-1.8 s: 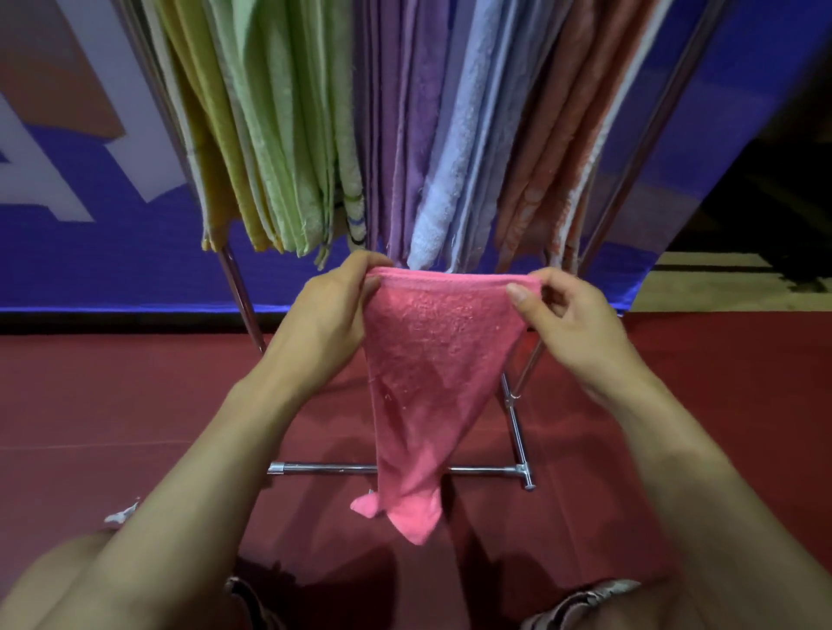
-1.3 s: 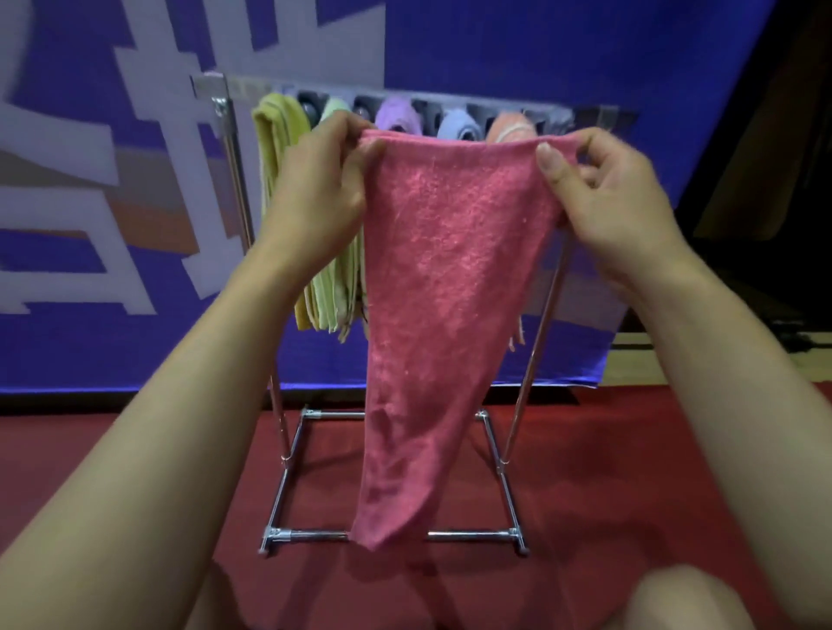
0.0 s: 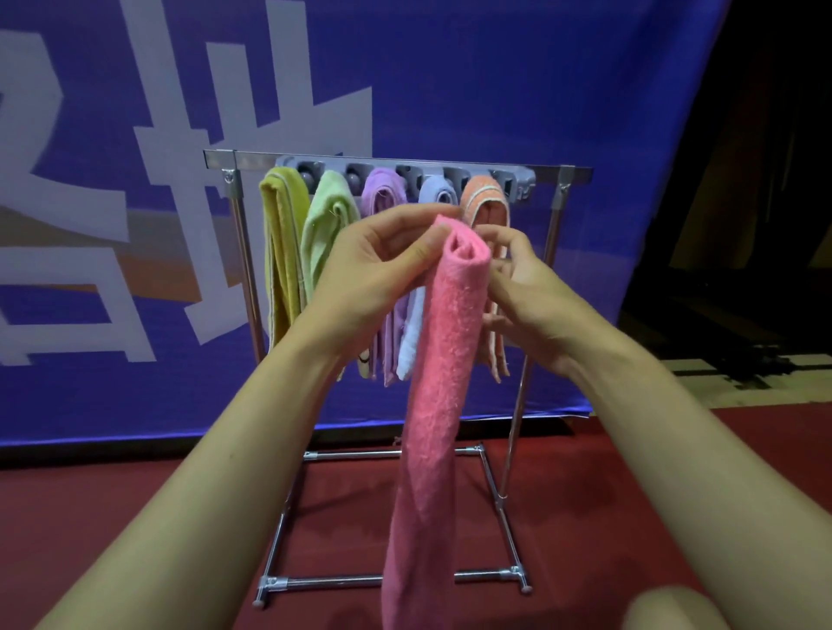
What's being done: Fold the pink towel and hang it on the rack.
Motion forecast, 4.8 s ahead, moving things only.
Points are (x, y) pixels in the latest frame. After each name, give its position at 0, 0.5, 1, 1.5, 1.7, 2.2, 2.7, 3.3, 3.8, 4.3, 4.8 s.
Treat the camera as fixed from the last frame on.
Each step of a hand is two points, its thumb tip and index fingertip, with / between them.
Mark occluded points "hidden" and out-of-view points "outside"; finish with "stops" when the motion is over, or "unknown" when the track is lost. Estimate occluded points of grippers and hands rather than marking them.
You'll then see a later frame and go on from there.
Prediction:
pink towel: (432, 422) (450, 385) (422, 406) (428, 518) (436, 525) (423, 562) (388, 504) (384, 536) (378, 495) (386, 517) (386, 494)
left hand: (445, 237)/(456, 217) (436, 216)/(432, 199) (405, 193)/(400, 187) (394, 523)/(412, 565) (406, 452)/(452, 482) (401, 477)/(426, 472) (390, 512)/(382, 508) (388, 482)/(404, 474) (386, 489)/(402, 480) (388, 480)/(400, 467) (357, 445)/(396, 458)
right hand: (452, 256)/(466, 235) (444, 365)/(447, 356) (406, 437)/(404, 417) (426, 420)/(410, 415) (440, 414)/(423, 407) (429, 463)/(428, 467) (397, 517)/(415, 507) (387, 484)/(401, 490) (376, 525)/(402, 517) (402, 539)/(415, 526) (372, 525)/(404, 523)

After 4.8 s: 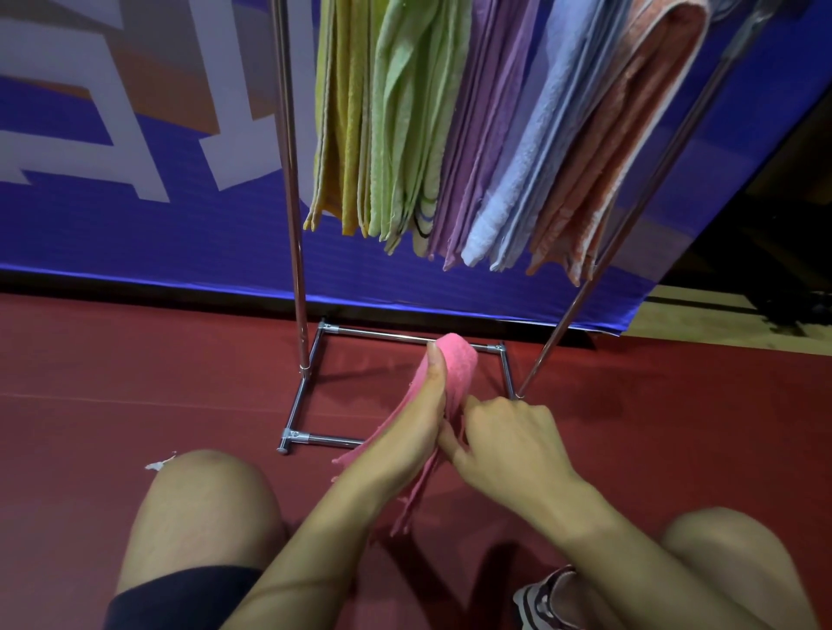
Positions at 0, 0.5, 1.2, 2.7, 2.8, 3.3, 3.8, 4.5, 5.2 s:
pink towel: (452, 390) (453, 397) (450, 425) (441, 365) (444, 371) (457, 388) (452, 408) (453, 442) (455, 446)
left hand: (434, 333)/(460, 351) (454, 348)/(470, 349) (455, 389)/(464, 378) (446, 361)/(452, 351) (441, 362)/(446, 351) (457, 359)/(461, 382) (459, 371)/(467, 390) (472, 385)/(470, 403) (446, 387)/(447, 408)
right hand: (435, 420)/(466, 421) (456, 410)/(474, 408) (476, 389)/(482, 405) (460, 418)/(468, 393) (463, 419)/(468, 389) (463, 424)/(482, 413) (455, 394)/(480, 401) (470, 392)/(498, 399) (455, 400)/(489, 415)

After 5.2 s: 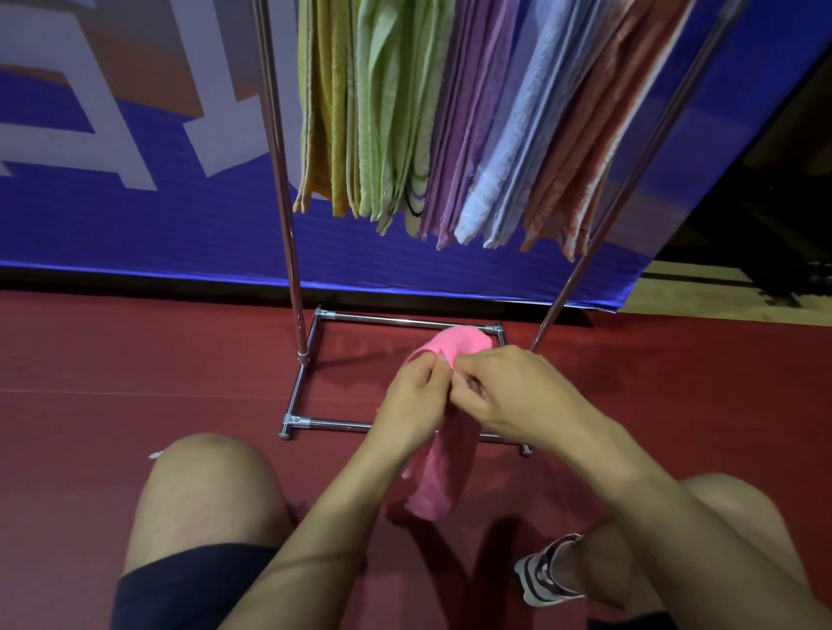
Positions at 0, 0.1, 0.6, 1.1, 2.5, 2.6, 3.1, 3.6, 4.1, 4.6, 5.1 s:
pink towel: (452, 422) (451, 427) (453, 418) (453, 401) (501, 362) (503, 354) (514, 362) (562, 287) (634, 151) (714, 75) (657, 89)
left hand: (442, 365)/(443, 385) (442, 358)/(459, 388) (467, 355)/(454, 385) (439, 334)/(457, 354) (476, 382)/(484, 382) (487, 378)/(489, 393) (522, 425)/(510, 406) (461, 371)/(464, 352) (495, 300)/(510, 276) (501, 268)/(516, 265) (488, 282)/(502, 284)
right hand: (450, 377)/(485, 390) (451, 373)/(484, 388) (452, 393)/(481, 397) (474, 400)/(462, 391) (533, 296)/(502, 284) (542, 285)/(510, 273) (552, 250)/(526, 235) (606, 161)/(630, 214) outside outside outside

